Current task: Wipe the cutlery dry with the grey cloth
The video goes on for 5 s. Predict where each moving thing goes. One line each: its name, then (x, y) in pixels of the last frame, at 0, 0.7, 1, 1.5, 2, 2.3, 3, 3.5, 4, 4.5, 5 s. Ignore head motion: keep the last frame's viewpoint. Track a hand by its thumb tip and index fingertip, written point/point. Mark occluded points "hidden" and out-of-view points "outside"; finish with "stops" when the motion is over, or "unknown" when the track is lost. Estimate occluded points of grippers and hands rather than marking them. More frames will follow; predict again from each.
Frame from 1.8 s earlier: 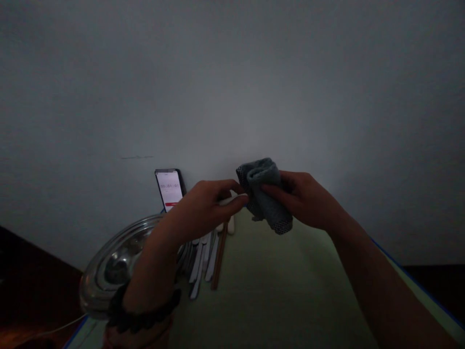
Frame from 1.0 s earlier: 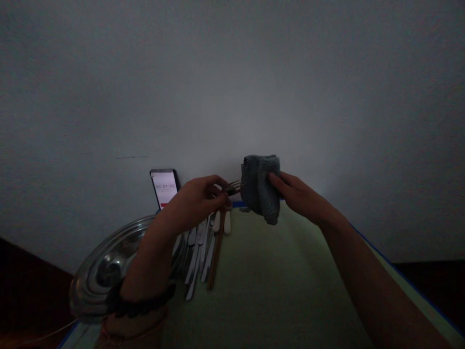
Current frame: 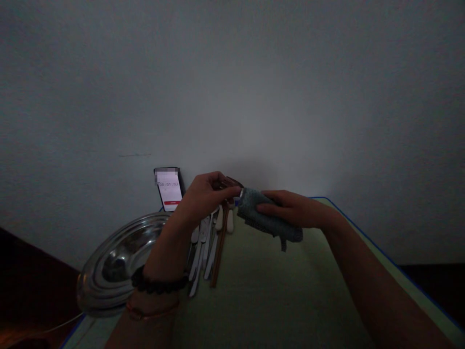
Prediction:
grey cloth: (267, 217) (279, 221) (276, 227) (282, 219) (283, 215) (280, 209) (266, 224) (271, 226) (298, 227) (270, 243) (270, 243)
white-handled fork: (241, 196) (247, 207) (249, 203) (252, 197) (252, 197) (251, 196) (239, 205) (239, 204) (246, 201) (230, 201) (281, 201)
left hand: (242, 189)/(237, 190) (245, 204)/(233, 221) (251, 203)/(242, 221) (245, 192)/(237, 205) (244, 192)/(236, 205) (240, 183)/(235, 214) (242, 213)/(236, 222) (244, 213)/(235, 222) (231, 201)/(222, 210) (211, 183)/(202, 193) (254, 197)/(252, 205)
right hand: (258, 209)/(253, 212) (266, 211)/(265, 219) (259, 219)/(258, 224) (268, 212)/(269, 216) (267, 208)/(264, 213) (269, 208)/(268, 205) (248, 222)/(250, 219) (251, 221)/(247, 223) (278, 217)/(272, 219) (266, 226)/(255, 210) (282, 208)/(279, 205)

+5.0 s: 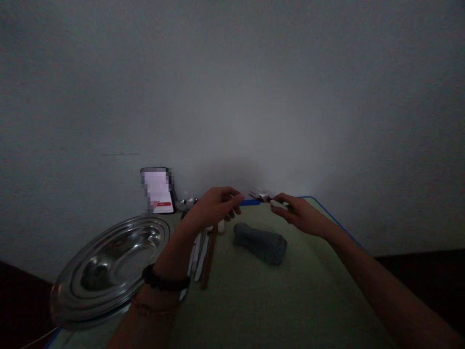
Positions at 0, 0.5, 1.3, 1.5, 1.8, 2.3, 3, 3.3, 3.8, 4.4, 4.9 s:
grey cloth: (260, 243) (260, 243) (260, 243) (256, 243) (253, 236) (269, 214) (267, 198) (256, 206) (255, 212) (261, 206) (251, 215)
white-handled fork: (272, 202) (315, 208) (320, 211) stops
white-handled fork: (221, 226) (221, 226) (221, 226) (225, 213) (229, 215) (238, 206) (243, 217) (244, 216) (248, 226) (245, 226) (244, 229)
left hand: (246, 198)/(244, 206) (253, 211)/(250, 218) (223, 209)/(218, 210) (224, 217)/(220, 216) (232, 223)/(221, 220) (232, 217)/(228, 214) (243, 228)/(242, 231) (242, 231)/(242, 231) (250, 238)/(250, 246) (248, 233)/(249, 241) (248, 235)/(249, 238)
right hand: (272, 209)/(269, 206) (315, 210)/(316, 203) (272, 242)/(264, 226) (265, 266)/(253, 241) (265, 265)/(254, 232) (287, 209)/(278, 211) (284, 198)/(273, 194) (271, 202)/(260, 199) (269, 205)/(262, 212) (264, 212)/(257, 204) (258, 215)/(259, 209)

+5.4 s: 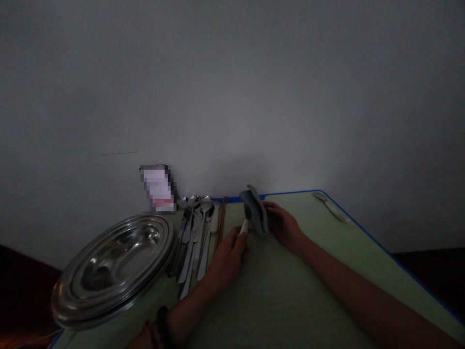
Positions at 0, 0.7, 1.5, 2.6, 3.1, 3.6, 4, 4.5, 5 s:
grey cloth: (255, 209) (265, 205) (265, 214) (262, 215) (264, 217) (255, 214) (266, 209) (255, 214) (261, 210)
white-handled fork: (246, 224) (251, 226) (253, 225) (255, 230) (252, 223) (252, 228) (252, 222) (251, 233) (253, 227)
left hand: (247, 232)/(251, 237) (253, 236)/(255, 247) (255, 238)/(255, 251) (256, 239)/(258, 249) (253, 236)/(254, 247) (254, 237)/(256, 246) (253, 235)/(254, 249) (257, 241)/(258, 244) (253, 236)/(254, 248)
right hand: (267, 210)/(262, 206) (273, 199)/(265, 199) (269, 204)/(259, 207) (265, 206)/(256, 212) (266, 211)/(258, 212) (261, 208)/(255, 209) (267, 205)/(265, 205) (258, 215)/(255, 211) (267, 203)/(261, 206)

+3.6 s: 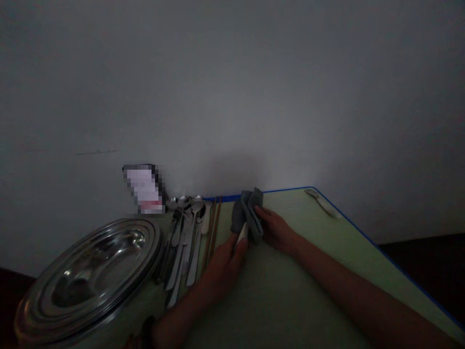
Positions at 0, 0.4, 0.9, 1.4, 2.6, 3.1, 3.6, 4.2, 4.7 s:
grey cloth: (248, 214) (259, 209) (247, 215) (253, 210) (255, 214) (248, 213) (262, 204) (254, 211) (251, 212)
left hand: (247, 239)/(249, 248) (245, 237)/(247, 250) (250, 243)/(251, 245) (245, 238)/(247, 250) (249, 243)/(250, 252) (249, 244)/(252, 238) (242, 238)/(246, 249) (249, 244)/(252, 249) (249, 242)/(251, 251)
right hand: (253, 208)/(248, 209) (260, 204)/(258, 205) (251, 216)/(247, 212) (259, 203)/(254, 206) (260, 206)/(253, 212) (249, 217)/(246, 210) (267, 198)/(259, 199) (260, 203)/(251, 206) (260, 211)/(256, 210)

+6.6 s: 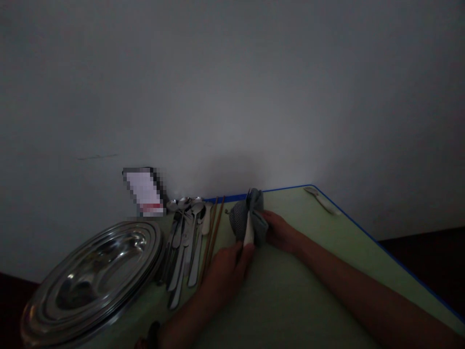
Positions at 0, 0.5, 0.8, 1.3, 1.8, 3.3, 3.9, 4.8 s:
grey cloth: (248, 217) (252, 216) (254, 228) (270, 239) (273, 244) (280, 213) (278, 246) (275, 254)
white-handled fork: (249, 229) (254, 236) (238, 223) (245, 240) (248, 247) (257, 233) (251, 248) (253, 250)
left hand: (253, 245)/(250, 264) (253, 244)/(249, 267) (231, 231)/(236, 242) (238, 236)/(241, 250) (248, 242)/(251, 258) (242, 237)/(246, 254) (244, 239)/(247, 255) (247, 241)/(249, 258)
right hand: (253, 214)/(251, 217) (253, 214)/(249, 215) (250, 225)/(246, 228) (268, 239)/(272, 243) (268, 243)/(272, 243) (267, 201)/(268, 203) (264, 250)/(259, 239) (255, 249)/(261, 248)

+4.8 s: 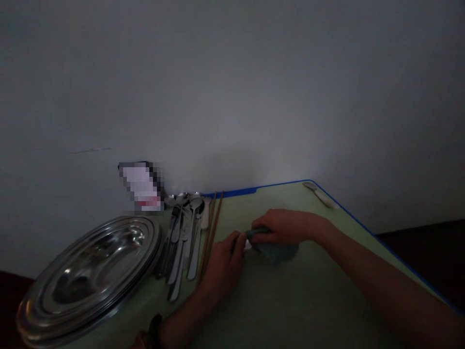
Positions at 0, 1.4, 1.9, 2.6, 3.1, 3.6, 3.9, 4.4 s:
grey cloth: (274, 247) (285, 259) (282, 254) (279, 256) (293, 235) (282, 234) (275, 232) hidden
white-handled fork: (251, 243) (254, 252) (255, 242) (251, 241) (255, 230) (235, 225) (232, 227) (242, 233)
left hand: (246, 235)/(248, 252) (250, 239)/(253, 255) (243, 234)/(244, 244) (247, 235)/(245, 237) (238, 228)/(238, 227) (243, 228)/(244, 223) (238, 228)/(241, 224) (238, 226)/(248, 237)
right hand: (254, 242)/(259, 242) (261, 249)/(266, 253) (257, 245)/(264, 252) (252, 245)/(255, 253) (270, 229)/(274, 236) (255, 218)/(256, 229) (253, 213)/(252, 224) unknown

